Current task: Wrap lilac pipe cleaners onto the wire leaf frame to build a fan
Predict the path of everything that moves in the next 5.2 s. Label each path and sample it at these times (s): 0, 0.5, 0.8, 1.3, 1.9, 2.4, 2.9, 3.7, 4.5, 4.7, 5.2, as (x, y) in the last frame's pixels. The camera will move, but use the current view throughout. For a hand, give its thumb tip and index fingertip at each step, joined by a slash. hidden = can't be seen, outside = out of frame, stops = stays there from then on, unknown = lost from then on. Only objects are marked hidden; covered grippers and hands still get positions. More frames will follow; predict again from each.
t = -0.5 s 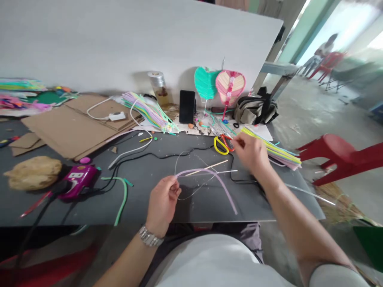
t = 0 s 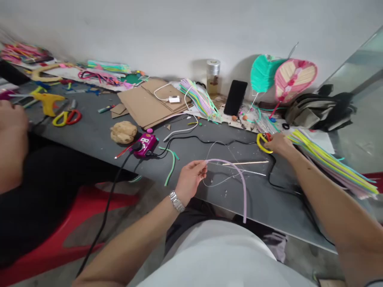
wire leaf frame: (223, 166) (233, 162) (240, 164) (238, 164) (239, 164) (238, 165) (236, 165) (216, 159) (212, 159) (212, 159) (209, 159)
lilac pipe cleaner: (239, 171) (248, 168) (257, 174) (254, 173) (255, 173) (255, 175) (250, 174) (229, 159) stops
scissors with yellow and red handles: (264, 141) (256, 175) (248, 210) (245, 206) (252, 206) (257, 206) (252, 204) hidden (256, 158) stops
left hand: (208, 162)/(206, 165) (217, 160)/(213, 164) (225, 164)/(221, 166) (224, 164)/(220, 167) (225, 165)/(221, 168) (223, 169)/(219, 170) (220, 167)/(217, 169) (200, 156)/(196, 158) (198, 156)/(195, 155) (196, 157)/(194, 156) (196, 157)/(193, 159)

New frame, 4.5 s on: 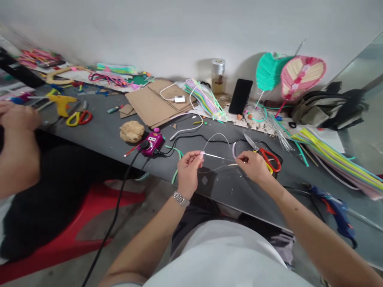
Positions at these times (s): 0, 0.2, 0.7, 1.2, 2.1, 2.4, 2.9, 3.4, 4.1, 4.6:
right hand: (238, 159)/(238, 162) (241, 159)/(239, 160) (225, 158)/(220, 158) (209, 170)/(201, 160) (209, 172)/(201, 160) (209, 174)/(202, 158) (210, 171)/(202, 161) (212, 171)/(202, 160) (212, 170)/(201, 159) (210, 173)/(202, 157)

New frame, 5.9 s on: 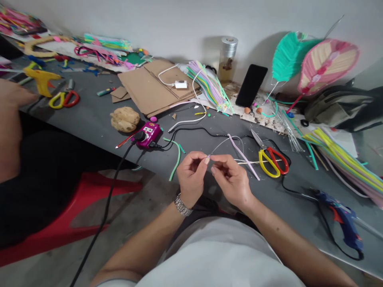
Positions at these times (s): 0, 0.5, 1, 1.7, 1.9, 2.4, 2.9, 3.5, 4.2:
wire leaf frame: (229, 155) (233, 151) (234, 154) (230, 151) (231, 152) (237, 158) (239, 154) (236, 156) (230, 144)
left hand: (207, 158)/(206, 160) (209, 159)/(208, 160) (211, 161)/(211, 161) (211, 161)/(208, 161) (212, 162)/(209, 163) (215, 169)/(212, 171) (216, 164)/(217, 164) (213, 162)/(210, 163) (215, 123)/(213, 124)
right hand: (213, 169)/(210, 161) (213, 164)/(213, 161) (215, 164)/(215, 163) (212, 161)/(214, 161) (212, 162)/(215, 163) (214, 168)/(219, 170) (224, 169)/(223, 164) (222, 172)/(221, 169) (243, 171)/(247, 171)

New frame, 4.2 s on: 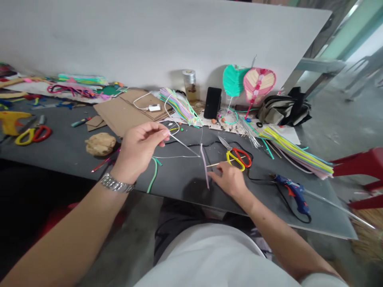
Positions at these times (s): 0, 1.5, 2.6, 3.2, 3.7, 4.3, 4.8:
wire leaf frame: (186, 147) (230, 147) (235, 147) (225, 148) (191, 141) (170, 136) (133, 133)
lilac pipe cleaner: (205, 165) (214, 167) (213, 166) (214, 168) (208, 187) (198, 186) (229, 164)
left hand: (169, 133)/(169, 134) (196, 144)/(194, 147) (221, 177)/(213, 187) (224, 174)/(220, 173) (196, 159)/(192, 159) (179, 151)/(174, 150) (155, 149)/(148, 149)
right hand: (214, 171)/(218, 171) (228, 164)/(226, 166) (231, 165)/(229, 168) (235, 160)/(236, 159) (228, 208)/(233, 215) (199, 201)/(193, 193) (227, 151)/(223, 146)

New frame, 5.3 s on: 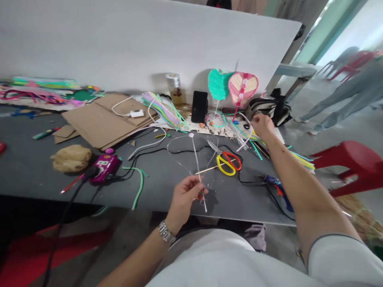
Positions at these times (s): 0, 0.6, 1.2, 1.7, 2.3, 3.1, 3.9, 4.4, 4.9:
wire leaf frame: (196, 159) (219, 169) (223, 178) (223, 176) (199, 167) (204, 169) (204, 168) (203, 168) (210, 165)
lilac pipe cleaner: (233, 157) (248, 145) stops
left hand: (204, 184)/(201, 181) (217, 195)/(216, 193) (218, 202)/(216, 200) (219, 203)/(216, 200) (204, 194)/(199, 191) (211, 195)/(204, 191) (210, 191)/(206, 191) (210, 191)/(206, 190) (213, 190)/(211, 190)

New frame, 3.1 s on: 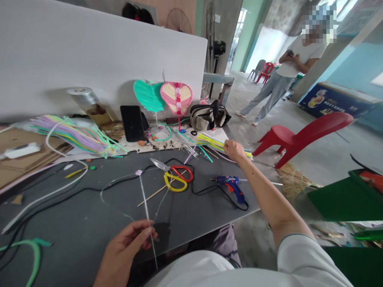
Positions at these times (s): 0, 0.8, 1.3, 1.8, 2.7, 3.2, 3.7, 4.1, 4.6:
wire leaf frame: (144, 198) (143, 197) (142, 197) (148, 192) (149, 199) (146, 199) (146, 207) (145, 213) (154, 214)
lilac pipe cleaner: hidden hidden (226, 133) (215, 133) (156, 183) (144, 200) (142, 199) (143, 209) (145, 209)
left hand: (153, 228)/(151, 224) (151, 224)/(152, 223) (150, 225)/(151, 223) (153, 222)/(154, 221) (153, 229)/(154, 224) (157, 230)/(156, 226) (127, 215)/(136, 206) (113, 202)/(121, 195) (128, 200)/(135, 196)
right hand: (226, 148)/(224, 148) (227, 147)/(227, 148) (234, 132)/(235, 134) (212, 141)/(216, 141) (165, 201)/(168, 213) (155, 216)/(163, 219) (155, 213)/(165, 218) (158, 216)/(167, 221) (165, 210)/(166, 213)

